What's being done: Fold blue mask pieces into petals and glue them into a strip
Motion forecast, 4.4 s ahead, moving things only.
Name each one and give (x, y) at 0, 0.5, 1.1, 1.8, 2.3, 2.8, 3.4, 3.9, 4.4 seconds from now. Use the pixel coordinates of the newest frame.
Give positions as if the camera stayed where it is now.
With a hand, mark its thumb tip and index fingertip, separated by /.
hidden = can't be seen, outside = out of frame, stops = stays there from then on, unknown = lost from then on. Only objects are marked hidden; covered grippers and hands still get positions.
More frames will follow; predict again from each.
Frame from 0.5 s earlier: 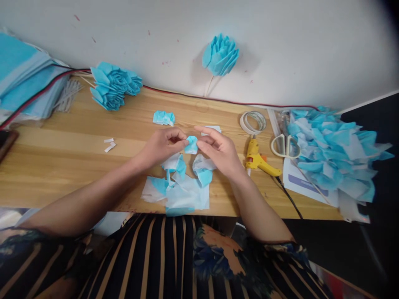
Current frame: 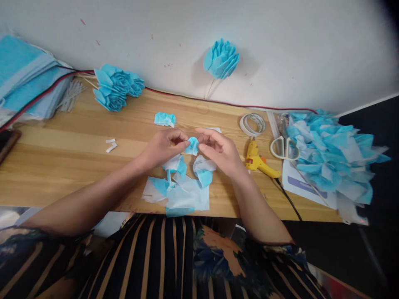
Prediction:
small blue mask petal: (193, 146) (196, 144) (196, 146) (195, 147) (193, 149) (188, 144) (189, 142) (186, 138) (185, 134)
left hand: (190, 143)/(186, 146) (191, 140)/(191, 138) (192, 145)/(189, 149) (192, 147)/(193, 145) (193, 148)/(192, 150) (188, 137)/(183, 142) (189, 136)/(183, 140) (187, 132)/(180, 137) (185, 127)/(179, 135)
right hand: (198, 146)/(193, 132) (200, 144)/(195, 131) (198, 147)/(192, 132) (198, 148)/(193, 131) (196, 151)/(191, 130) (200, 143)/(194, 127) (193, 149)/(190, 126) (201, 144)/(197, 125) (199, 141)/(199, 138)

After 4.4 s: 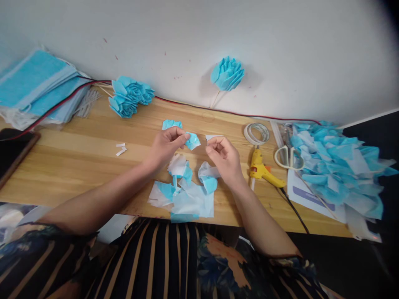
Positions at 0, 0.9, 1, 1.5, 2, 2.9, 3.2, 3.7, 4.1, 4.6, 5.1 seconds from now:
small blue mask petal: (193, 141) (198, 146) (198, 146) (199, 145) (194, 131) (167, 145) stops
yellow hot glue gun: (261, 169) (261, 169) (261, 169) (261, 169) (261, 169) (214, 127) (206, 127) (204, 125) (203, 120) (201, 118) (229, 131)
left hand: (193, 135)/(186, 141) (195, 144)/(190, 146) (194, 145)/(189, 146) (195, 140)/(189, 149) (185, 125)/(179, 134) (167, 137)/(169, 140) (166, 137)/(166, 144) stops
right hand: (205, 148)/(205, 145) (204, 149)/(206, 154) (204, 149)/(206, 154) (209, 144)/(205, 151) (274, 165)/(267, 152) (209, 124)/(209, 132) (200, 126)/(204, 136) (197, 128)/(204, 137) (196, 123)/(203, 134) (197, 122)/(201, 131) (232, 140)/(231, 115)

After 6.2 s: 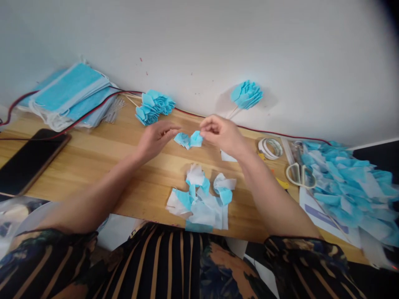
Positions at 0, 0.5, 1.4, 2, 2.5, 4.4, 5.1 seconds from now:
small blue mask petal: (196, 140) (204, 143) (192, 146) stops
left hand: (180, 132)/(182, 133) (181, 144)/(182, 145) (183, 147)/(183, 148) (182, 144)/(186, 145) (179, 145)/(187, 147) unknown
right hand: (200, 134)/(200, 130) (208, 142)/(210, 135) (197, 145)/(200, 141) (196, 145)/(199, 143) (198, 145)/(197, 144) (201, 143)/(190, 147) (206, 145)/(191, 146)

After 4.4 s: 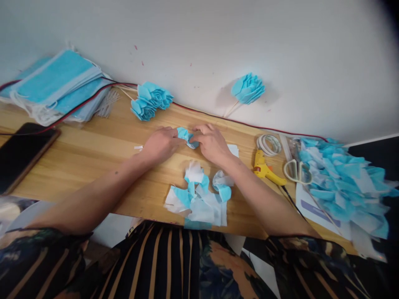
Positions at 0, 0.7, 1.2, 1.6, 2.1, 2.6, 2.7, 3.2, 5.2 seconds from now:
right hand: (200, 139)/(189, 143) (205, 141)/(190, 142) (204, 141)/(191, 145) (205, 143)/(189, 145) (207, 141)/(193, 140) (204, 144)/(192, 139) (205, 144)/(192, 139) (207, 145)/(193, 137) (294, 266)/(291, 263)

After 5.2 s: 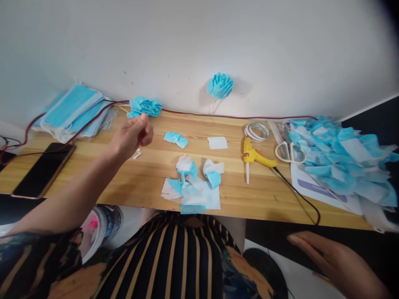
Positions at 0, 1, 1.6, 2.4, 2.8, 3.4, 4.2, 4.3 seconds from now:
small blue mask petal: (182, 142) (180, 135) (179, 134) (179, 134) (179, 134) (179, 136) (181, 140) (181, 140)
left hand: (150, 115)/(147, 133) (169, 141)/(171, 124) (155, 140)/(161, 145) unknown
right hand: (290, 238)/(288, 237) (181, 140)/(172, 123) (233, 162)/(224, 152) (230, 164)/(222, 157) (226, 159)/(217, 150) (175, 142)/(165, 120) (187, 135)/(179, 139) (186, 136)/(178, 140)

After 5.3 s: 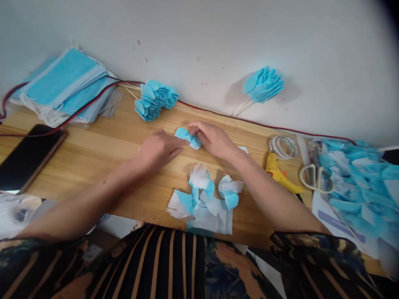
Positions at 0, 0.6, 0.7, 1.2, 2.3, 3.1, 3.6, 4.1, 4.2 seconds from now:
thin wooden skewer: hidden (243, 155) (252, 163) (251, 172) (229, 150) (229, 154) (226, 154) hidden hidden
left hand: (180, 145)/(182, 146) (144, 155)/(144, 149) (146, 154)/(145, 149) (148, 146)/(148, 130) (203, 141)/(184, 153) (201, 143)/(205, 134) (210, 153)/(210, 150) (215, 157)/(214, 154) (216, 157)/(217, 155)
right hand: (199, 133)/(186, 128) (268, 161)/(261, 168) (273, 167)/(263, 172) (259, 184)/(253, 174) (241, 158)/(246, 171) (238, 166)/(229, 164) (235, 180)/(234, 179) (211, 185)/(204, 182) (210, 184)/(206, 185)

